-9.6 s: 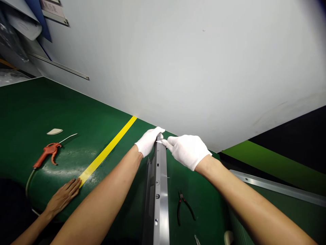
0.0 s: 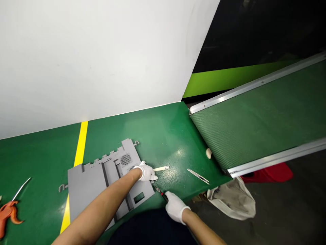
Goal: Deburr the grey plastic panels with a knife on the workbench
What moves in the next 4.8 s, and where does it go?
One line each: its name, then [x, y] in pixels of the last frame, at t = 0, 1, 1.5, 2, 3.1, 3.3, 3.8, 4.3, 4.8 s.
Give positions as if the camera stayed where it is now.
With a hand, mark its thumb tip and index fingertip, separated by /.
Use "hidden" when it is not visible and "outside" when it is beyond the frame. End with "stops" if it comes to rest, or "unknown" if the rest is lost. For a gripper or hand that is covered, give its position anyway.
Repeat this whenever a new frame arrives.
red and black cutting pliers: [162, 194] [157, 189] [156, 189] hidden [137, 151] [137, 150] stops
left hand: [157, 179]/[149, 181] [162, 182]/[153, 180] [160, 183]/[154, 180] [157, 162]/[154, 165] [125, 137]/[128, 138] [125, 137]/[128, 139] [126, 137]/[128, 139] [126, 137]/[128, 139] [129, 136]/[130, 139]
right hand: [169, 204]/[165, 201] [156, 190]/[160, 196] [156, 191]/[160, 197] unknown

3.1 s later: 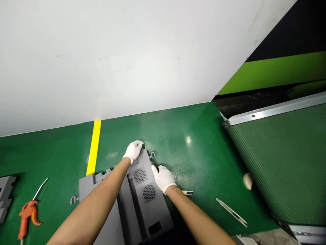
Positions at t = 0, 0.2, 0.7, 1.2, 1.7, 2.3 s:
left hand: [140, 144]/[143, 145] [141, 144]/[143, 146] [141, 144]/[143, 146] [141, 145]/[143, 146] [144, 143]/[145, 147] [158, 158]/[153, 155]

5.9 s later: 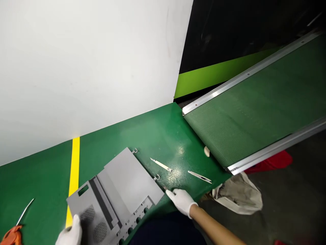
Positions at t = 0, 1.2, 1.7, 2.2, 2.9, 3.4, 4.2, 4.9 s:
red and black cutting pliers: [166, 189] [160, 182] [159, 182] [151, 173] [141, 162] [137, 159] stops
left hand: [81, 209]/[78, 220] [162, 175]/[153, 178] [162, 177]/[158, 178] [164, 178]/[158, 178] [120, 149]/[122, 152] [123, 149]/[126, 149] [123, 148]/[127, 149] [127, 147]/[129, 151]
right hand: [167, 190]/[173, 201] [158, 182]/[164, 189] [159, 184]/[165, 190] unknown

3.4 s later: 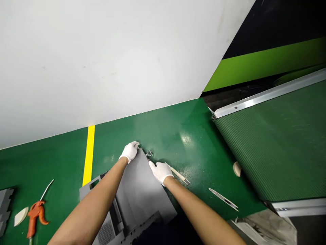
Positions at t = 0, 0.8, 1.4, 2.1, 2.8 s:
left hand: [136, 145]/[140, 146] [137, 145]/[140, 146] [141, 145]/[142, 148] [156, 156]/[151, 157] [155, 159]/[150, 159]

